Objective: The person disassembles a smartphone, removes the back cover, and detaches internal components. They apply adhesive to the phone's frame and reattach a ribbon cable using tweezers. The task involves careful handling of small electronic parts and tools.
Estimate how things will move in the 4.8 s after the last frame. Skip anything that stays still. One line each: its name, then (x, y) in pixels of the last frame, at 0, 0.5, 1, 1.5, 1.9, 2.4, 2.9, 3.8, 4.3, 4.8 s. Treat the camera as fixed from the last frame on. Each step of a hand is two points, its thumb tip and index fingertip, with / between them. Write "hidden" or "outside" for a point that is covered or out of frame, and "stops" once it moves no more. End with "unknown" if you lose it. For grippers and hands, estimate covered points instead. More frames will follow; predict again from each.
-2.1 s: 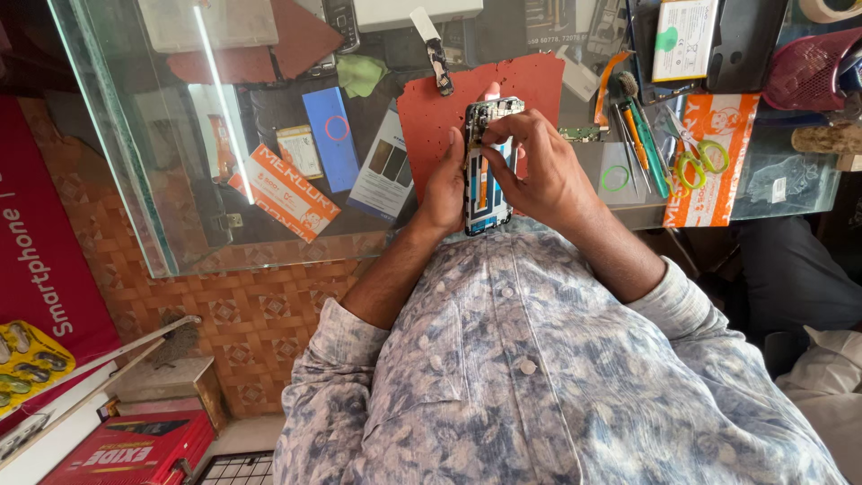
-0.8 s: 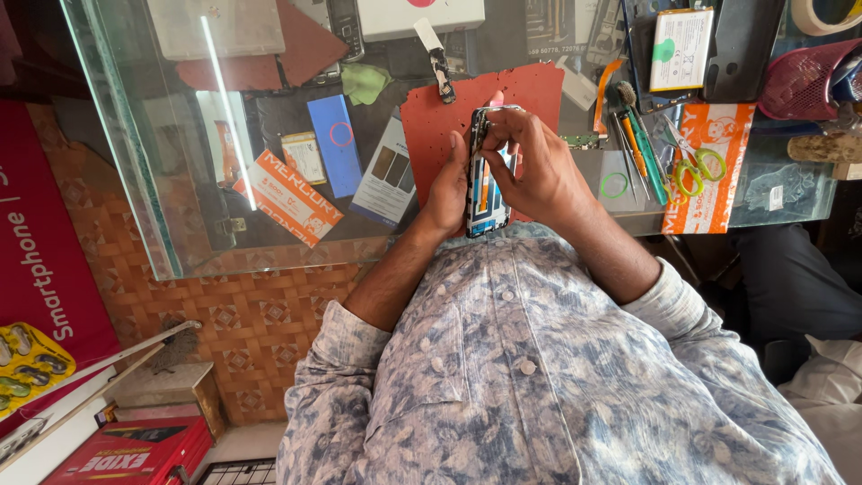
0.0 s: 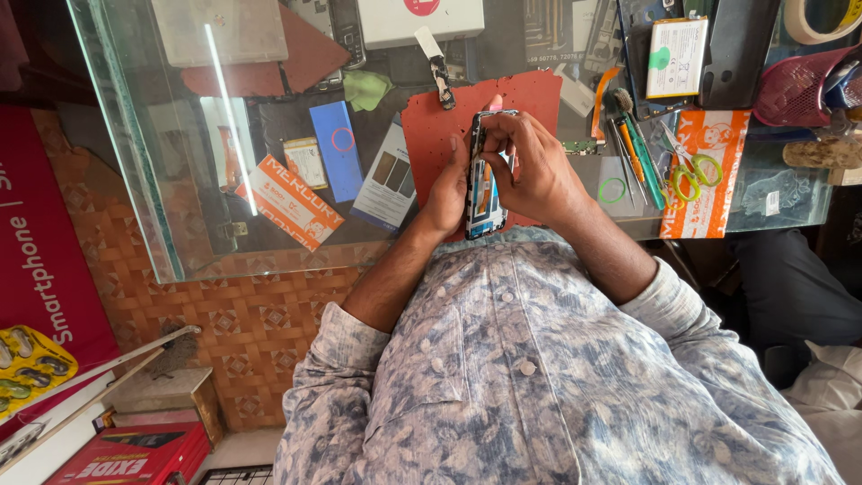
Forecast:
phone motherboard with copper shield: (480, 131) (485, 123) (485, 124) (493, 129) (488, 127) (489, 122) (492, 126) (500, 135) stops
left hand: (449, 135)/(494, 107) (440, 129)/(498, 128) (436, 136)/(492, 129) (435, 129)/(499, 122) (440, 127)/(502, 119) (439, 130)/(508, 127) (459, 144)/(507, 146) (463, 139)/(511, 178) stops
right hand: (490, 155)/(487, 119) (484, 161)/(473, 141) (484, 169)/(484, 154) (580, 103)/(574, 110) (655, 60)/(656, 59) (577, 131)/(573, 125) (500, 159)/(510, 138) (511, 177)/(487, 145) (511, 182)/(480, 141) (511, 178)/(503, 151)

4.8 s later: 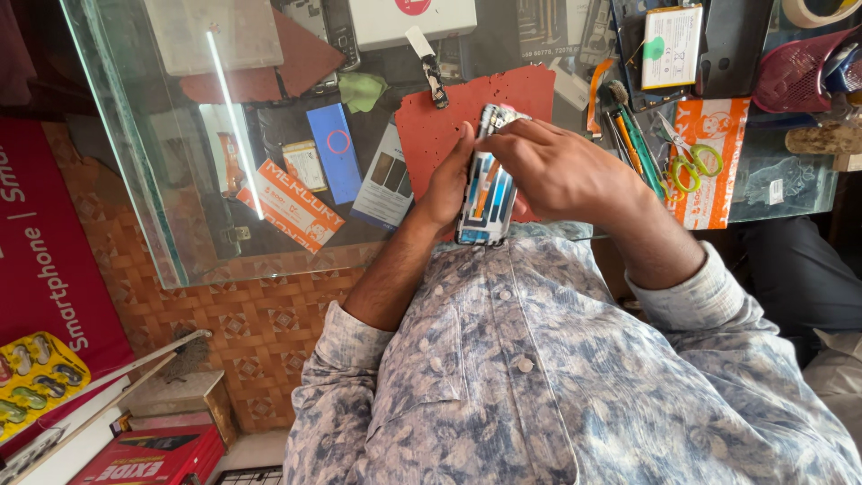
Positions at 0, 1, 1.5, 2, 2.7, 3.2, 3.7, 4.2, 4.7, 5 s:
phone midframe chassis: (490, 179) (490, 151) (491, 140) (490, 117) (509, 100) (524, 83) stops
green-backed display panel with orange ribbon cable: hidden hidden hidden (459, 140) (445, 117) (397, 115) (396, 134) (506, 154) (526, 212) (524, 218)
phone motherboard with copper shield: (497, 121) (553, 99) (563, 69) stops
left hand: (460, 127)/(518, 171) (444, 105)/(486, 97) (435, 98)/(498, 81) (431, 104)/(495, 70) (449, 106)/(455, 93) (396, 106)/(376, 58) (410, 137)/(339, 82) (495, 234)/(465, 145) (517, 126)/(525, 95) (511, 122)/(536, 124)
right hand: (509, 169)/(499, 142) (564, 113)/(579, 102) (547, 103)/(557, 70) (474, 197)/(533, 95) (487, 177)/(541, 87) (518, 159)/(546, 98) (493, 177)/(522, 102) (568, 102)/(548, 103) (498, 153)/(496, 131) (522, 171)/(535, 156)

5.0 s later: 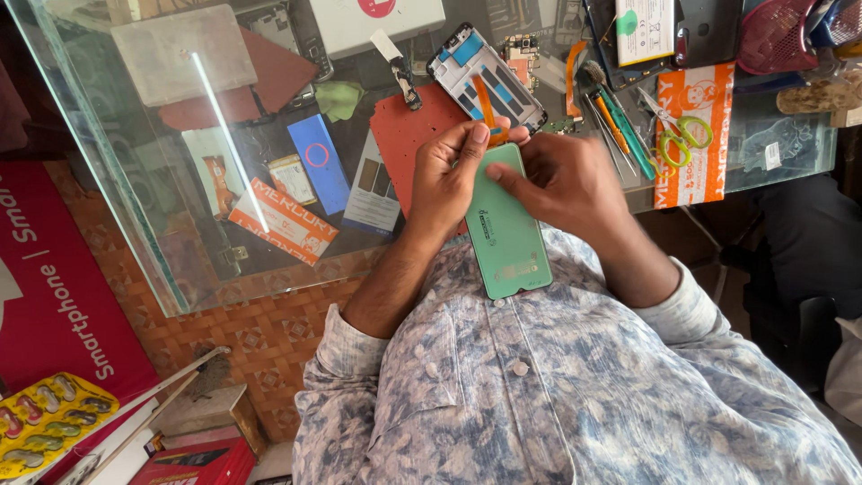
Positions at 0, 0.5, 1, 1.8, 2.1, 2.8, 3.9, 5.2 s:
green-backed display panel with orange ribbon cable: (506, 221) (507, 224) (505, 226) (508, 226) (501, 220) (520, 235) (523, 238) (527, 231)
left hand: (482, 126)/(508, 124) (496, 135)/(504, 138) (498, 135)/(505, 140) (492, 129)/(502, 135) (454, 123)/(505, 127) (491, 139)/(546, 114) (524, 164)/(531, 119) (532, 195)/(500, 131)
right hand: (499, 173)/(512, 155) (514, 140)/(564, 111) (514, 142)/(554, 109) (501, 159)/(539, 129) (600, 125)/(609, 123) (525, 176)/(535, 157) (541, 183)/(537, 182) (552, 182)/(531, 168)

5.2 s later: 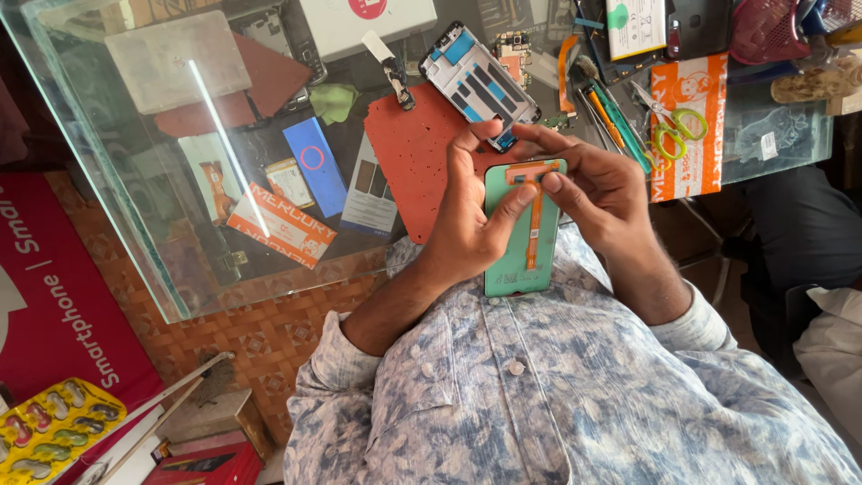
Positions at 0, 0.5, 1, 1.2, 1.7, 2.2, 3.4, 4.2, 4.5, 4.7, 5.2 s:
phone midframe chassis: (478, 84) (478, 84) (478, 84) (478, 84) (496, 81) (481, 114) (450, 161) stops
green-backed display panel with orange ribbon cable: (523, 228) (559, 135) (712, 44) (736, 38) (718, 28) (705, 37) stops
phone motherboard with copper shield: (513, 58) (513, 58) (513, 58) (513, 58) (513, 58) (513, 58) (508, 97) stops
red work mat: (424, 156) (424, 156) (424, 156) (424, 156) (424, 156) (424, 156) (455, 129) (459, 119) stops
left hand: (528, 191)/(495, 127) (478, 198)/(481, 201) (447, 140)/(449, 126) (460, 132)/(452, 114) (536, 156)/(456, 40) (498, 187)/(455, 73) (436, 135)/(419, 109) (424, 112)/(412, 99) (421, 95)/(407, 86) (422, 93)/(405, 96) (456, 155)/(446, 150)
right hand: (547, 178)/(527, 164) (615, 90)/(611, 95) (723, 76)/(756, 64) (741, 49)/(771, 51) (719, 48)/(742, 41) (624, 90)/(672, 58) (510, 112)/(525, 86) (545, 108)/(551, 105) (546, 118)/(552, 114) (526, 128)/(528, 120) (522, 137)/(524, 127)

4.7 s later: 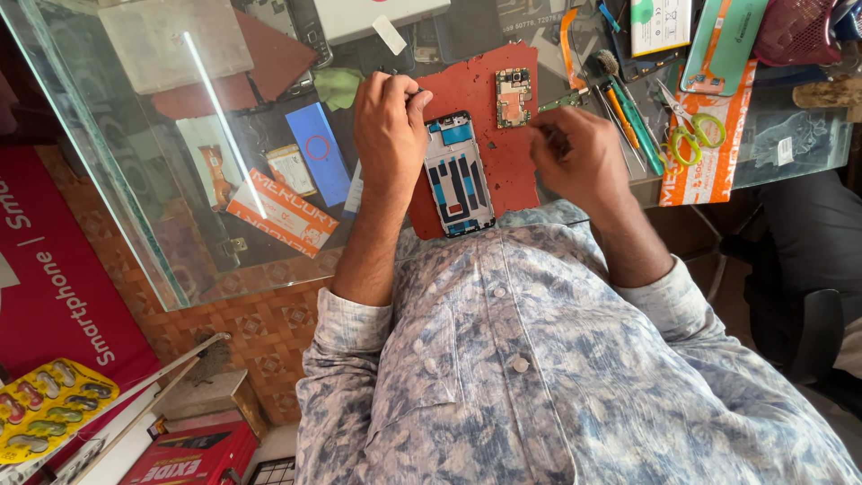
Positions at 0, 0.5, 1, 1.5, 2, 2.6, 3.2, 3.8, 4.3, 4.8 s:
phone midframe chassis: (458, 175) (458, 175) (458, 175) (458, 178) (472, 187) (480, 199) (481, 216) (485, 221) (503, 224) (513, 221)
left hand: (427, 91)/(410, 94) (461, 156)/(452, 151) (465, 180)/(463, 155) (449, 148)/(421, 114) (468, 153)/(445, 134) (477, 157)/(476, 142) (494, 169)/(490, 156) (495, 164)/(493, 153) (510, 187)/(503, 177) (510, 201)/(510, 186)
right hand: (534, 130)/(536, 122) (530, 139)/(532, 129) (471, 183)/(460, 166) (494, 156)/(494, 139) (502, 143)/(494, 133) (501, 152)/(508, 140) (511, 164)/(512, 156) (514, 160)/(506, 149) (522, 188)/(527, 162) (526, 197)/(536, 186)

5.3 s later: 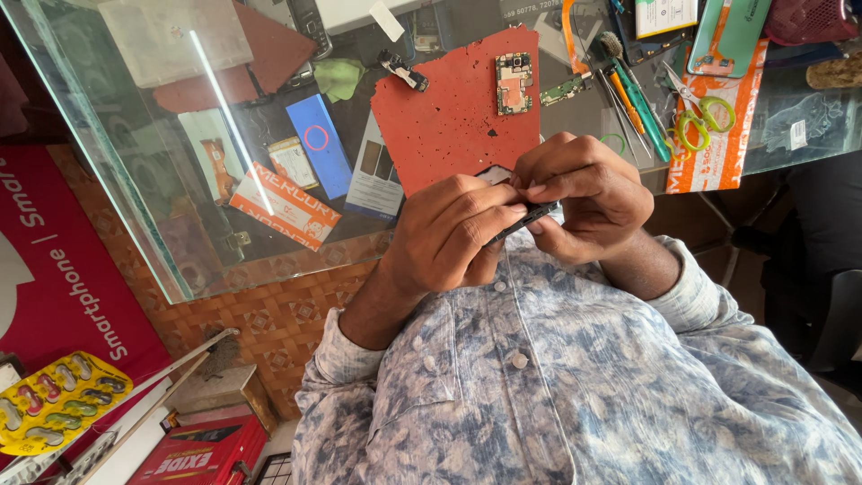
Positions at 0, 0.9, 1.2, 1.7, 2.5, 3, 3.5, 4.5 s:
phone midframe chassis: (517, 216) (472, 150) (498, 176) (512, 221) (520, 225) (519, 235) (520, 236) (537, 225)
left hand: (502, 217)/(515, 198) (464, 133)/(442, 113) (449, 137)/(438, 102) (508, 189)/(508, 170) (529, 206)/(524, 171) (525, 206)/(521, 177) (529, 204)/(527, 176) (540, 220)/(537, 194)
right hand: (526, 215)/(536, 189) (463, 207)/(472, 117) (521, 200)/(472, 158) (564, 181)/(545, 155) (535, 185)/(550, 175) (533, 185)/(535, 174) (534, 175)/(537, 179) (555, 220)/(559, 196)

